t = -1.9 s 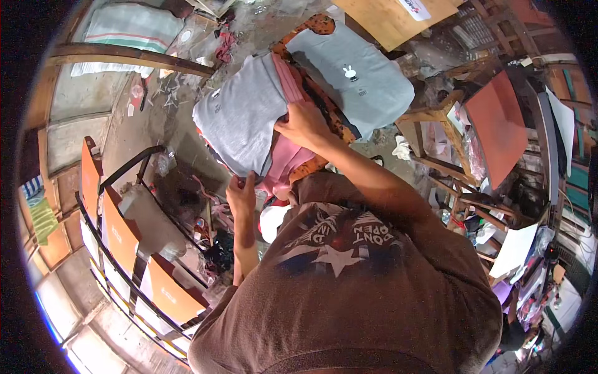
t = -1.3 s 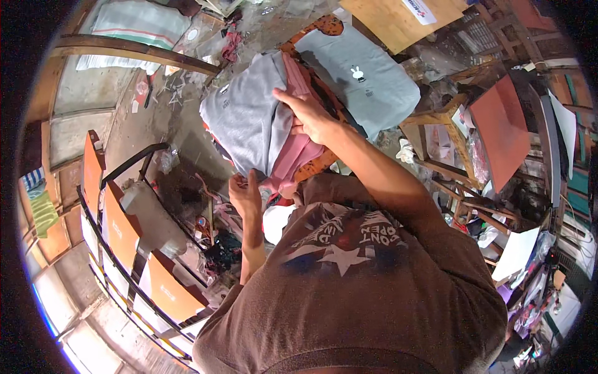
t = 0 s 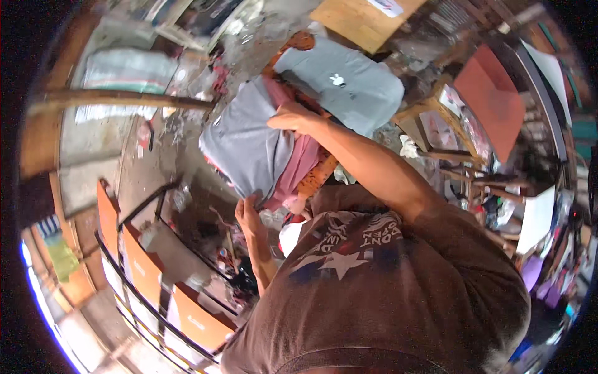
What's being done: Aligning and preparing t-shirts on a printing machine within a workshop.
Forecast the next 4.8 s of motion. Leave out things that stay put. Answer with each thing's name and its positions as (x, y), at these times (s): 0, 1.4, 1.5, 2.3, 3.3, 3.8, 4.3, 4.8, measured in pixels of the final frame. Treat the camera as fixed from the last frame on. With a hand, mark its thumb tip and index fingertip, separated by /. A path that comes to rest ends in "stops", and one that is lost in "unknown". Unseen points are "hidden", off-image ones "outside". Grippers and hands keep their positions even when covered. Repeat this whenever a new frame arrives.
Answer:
light gray shirt panel: (247, 140) (278, 128) stops
blue-gray shirt panel with bunny print: (342, 86) (343, 87) (341, 87) (401, 30) (482, 120) (501, 118) (487, 132) (487, 108)
left hand: (249, 195)/(255, 191) (300, 83)/(296, 75) (296, 84)/(291, 75) (359, 58)/(352, 62) (502, 97)/(493, 92) (513, 100)/(508, 98) (459, 98)/(449, 94) (488, 80)/(485, 71)
right hand: (271, 122)/(278, 122) (390, 147)/(388, 149) (395, 146)/(392, 149) (379, 75)/(365, 47) (493, 148)/(494, 142) (503, 136)/(503, 129) (493, 170)/(489, 161) (507, 127)/(512, 120)

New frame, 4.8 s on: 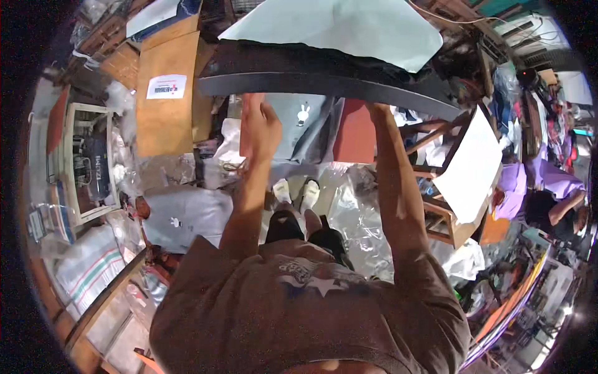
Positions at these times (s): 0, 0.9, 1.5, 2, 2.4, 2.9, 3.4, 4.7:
blue-gray shirt panel with bunny print: (304, 126) (300, 129) (307, 144) (324, 359) (311, 202) (315, 134) (306, 122) (309, 133)
left hand: (272, 103)/(264, 93) (267, 167)/(267, 164) (288, 194)/(292, 192) (215, 343)/(234, 325) (224, 112)/(242, 124) (267, 150)/(263, 166) (273, 164)/(269, 173) unknown
right hand: (360, 101)/(361, 88) (337, 172)/(333, 177) (343, 191)/(340, 192) (422, 336)/(409, 311) (418, 151)/(398, 145) (368, 151)/(361, 149) (352, 162)/(347, 170) (357, 81)/(359, 71)

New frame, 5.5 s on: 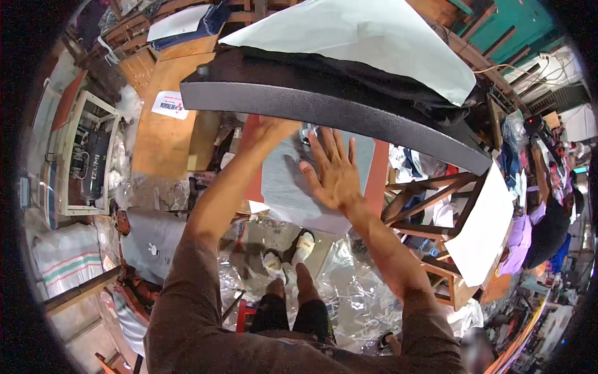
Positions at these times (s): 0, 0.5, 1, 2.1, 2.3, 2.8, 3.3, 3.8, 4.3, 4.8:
blue-gray shirt panel with bunny print: (304, 178) (321, 172) (311, 172) (318, 202) stops
white protective sheet: (364, 39) (364, 39) (364, 39) (292, 301) (302, 216) (311, 148) (302, 149) (331, 168) (327, 169) (315, 166)
left hand: (297, 115)/(291, 104) (315, 173)/(308, 138) (318, 244)/(320, 220) (208, 247)/(236, 231) (254, 210)/(263, 199) (276, 146)/(261, 124) (277, 155)/(267, 127) (315, 201)/(318, 174) (303, 181)/(295, 181) (295, 146)/(281, 124)
right hand: (306, 167)/(317, 137) (325, 100)/(325, 88) (288, 120)/(281, 109) (273, 293)/(277, 284) (312, 186)/(311, 185) (357, 134)/(366, 122) (314, 170)/(331, 131) (356, 185)/(357, 178) (406, 153)/(391, 160) (416, 216)/(404, 218)

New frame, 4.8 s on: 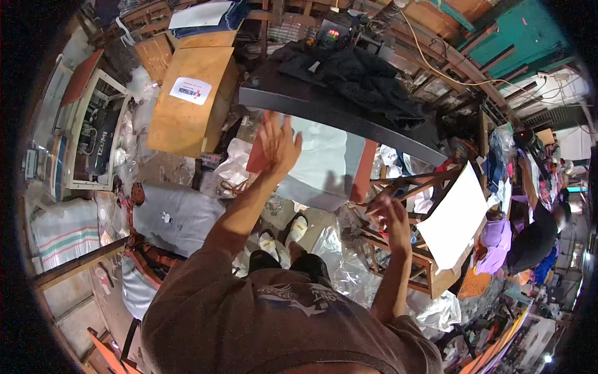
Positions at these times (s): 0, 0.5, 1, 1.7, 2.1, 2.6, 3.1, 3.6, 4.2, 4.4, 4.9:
white protective sheet: (316, 154) (321, 146) (274, 159) stops
black heat press top with lever: (344, 110) (344, 110) (315, 141) (311, 136) (306, 135) (304, 135) (306, 134) (312, 139) (313, 138) (314, 140) (302, 143)
left hand: (302, 137)/(292, 118) (323, 138)/(318, 117) (261, 235)/(256, 229) (215, 246)/(212, 242) (214, 259)/(194, 248) (191, 224)/(172, 217) (190, 233)/(171, 229) stops

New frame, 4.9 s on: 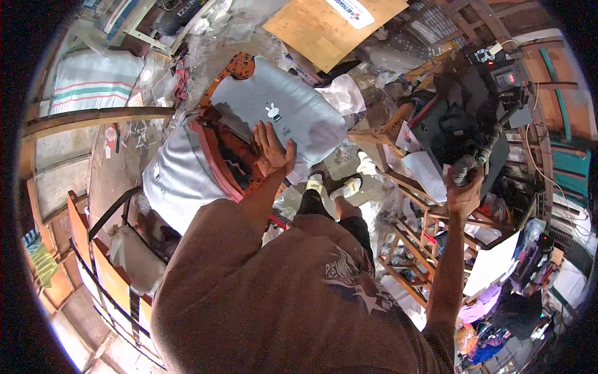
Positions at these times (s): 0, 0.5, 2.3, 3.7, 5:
black heat press top with lever: (458, 138) (459, 132) (460, 128) (517, 141) (517, 141)
black cloth: (462, 98) (462, 98) (462, 98) (531, 134) (472, 116)
left hand: (290, 141)/(268, 124) (290, 140)/(268, 123) (290, 141)/(276, 124) (291, 143)/(276, 125) (282, 141)/(281, 124)
right hand: (452, 169)/(479, 163) (453, 170)/(482, 156) (454, 172)/(481, 154) (540, 141)/(537, 142) (458, 136)/(467, 124)

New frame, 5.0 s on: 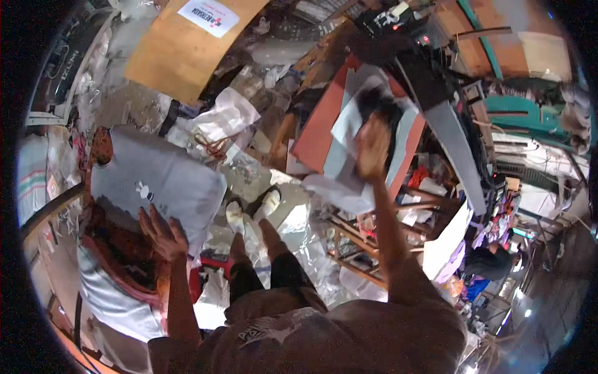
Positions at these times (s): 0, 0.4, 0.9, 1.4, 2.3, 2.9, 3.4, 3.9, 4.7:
blue-gray shirt panel with bunny print: (344, 178) (344, 178) (344, 178) (344, 178) (344, 178) (344, 178) (344, 178) (344, 178) (356, 151)
white protective sheet: (360, 117) (360, 117) (360, 117) (360, 117) (360, 117) (359, 145) (387, 156) (511, 157) (496, 115)
black cloth: (378, 108) (370, 118) (372, 116) (291, 245) (472, 140) stops
left hand: (165, 219)/(152, 208) (168, 213)/(154, 200) (169, 219)/(150, 206) (171, 219)/(152, 206) (268, 202)/(265, 192) (326, 175)/(330, 157) (346, 147)/(347, 119) (290, 201)/(288, 194) (310, 183)/(302, 168)
right hand: (364, 137)/(373, 119) (359, 132)/(367, 115) (361, 124)/(368, 108) (317, 229)/(309, 219) (372, 175)/(377, 160) (348, 124)/(348, 121) (432, 145)/(433, 140) (532, 163)/(525, 154) (426, 268)/(408, 249)

